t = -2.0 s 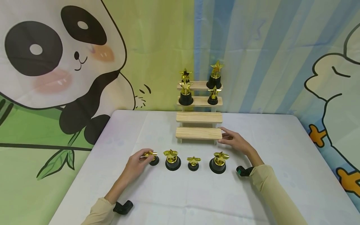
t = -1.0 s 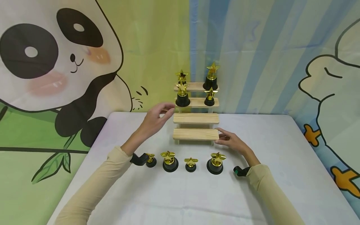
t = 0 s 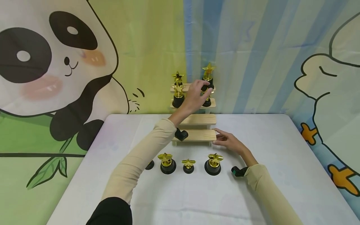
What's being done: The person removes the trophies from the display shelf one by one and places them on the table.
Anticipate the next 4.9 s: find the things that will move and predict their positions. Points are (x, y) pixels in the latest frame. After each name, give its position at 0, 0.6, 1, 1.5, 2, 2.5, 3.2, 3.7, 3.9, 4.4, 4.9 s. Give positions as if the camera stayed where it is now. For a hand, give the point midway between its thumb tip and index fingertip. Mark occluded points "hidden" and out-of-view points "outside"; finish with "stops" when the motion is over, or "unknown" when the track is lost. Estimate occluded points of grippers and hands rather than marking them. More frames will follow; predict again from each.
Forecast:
small gold star trophy: (207, 100) (207, 100) (207, 99) (207, 100) (206, 101) (205, 108) (190, 117) (187, 123) (188, 126) (191, 147) (195, 171)
left hand: (210, 86) (209, 88) (209, 90) (209, 91) (208, 93) (207, 101) (193, 110) (187, 116) (187, 120) (191, 141) (198, 167)

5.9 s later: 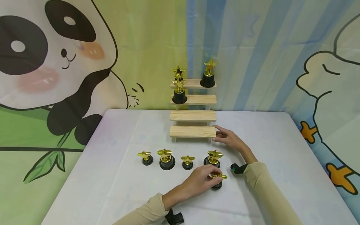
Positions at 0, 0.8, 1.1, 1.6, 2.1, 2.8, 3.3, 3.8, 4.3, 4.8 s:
left hand: (222, 178) (221, 182) (219, 182) (212, 179) (197, 136) (179, 74) (181, 78) stops

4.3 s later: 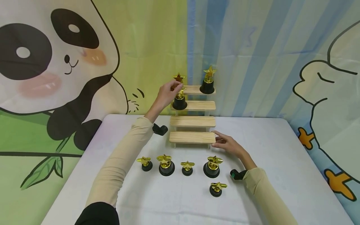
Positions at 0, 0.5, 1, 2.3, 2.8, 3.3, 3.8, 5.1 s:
large gold star trophy: (179, 99) (178, 100) (181, 102) (189, 154) (189, 173) (188, 183) (190, 187) (191, 188)
left hand: (181, 85) (179, 85) (183, 88) (190, 145) (193, 165) (193, 177) (194, 183) (192, 180)

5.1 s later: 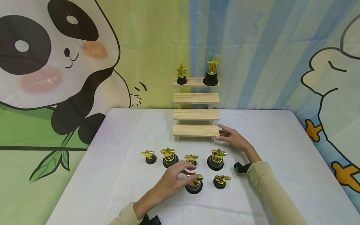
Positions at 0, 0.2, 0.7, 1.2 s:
left hand: (196, 174) (193, 162) (201, 116) (209, 71)

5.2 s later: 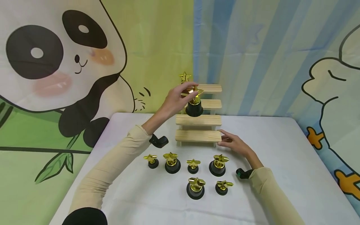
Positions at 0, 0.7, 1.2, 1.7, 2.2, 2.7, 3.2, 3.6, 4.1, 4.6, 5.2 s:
large gold star trophy: hidden (178, 121) (171, 139) (170, 164) (166, 178) (166, 183) (166, 187) stops

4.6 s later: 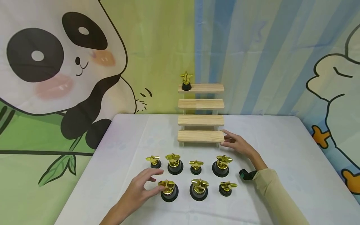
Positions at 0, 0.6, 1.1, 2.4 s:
left hand: (163, 181) (149, 139) (164, 98) (185, 69)

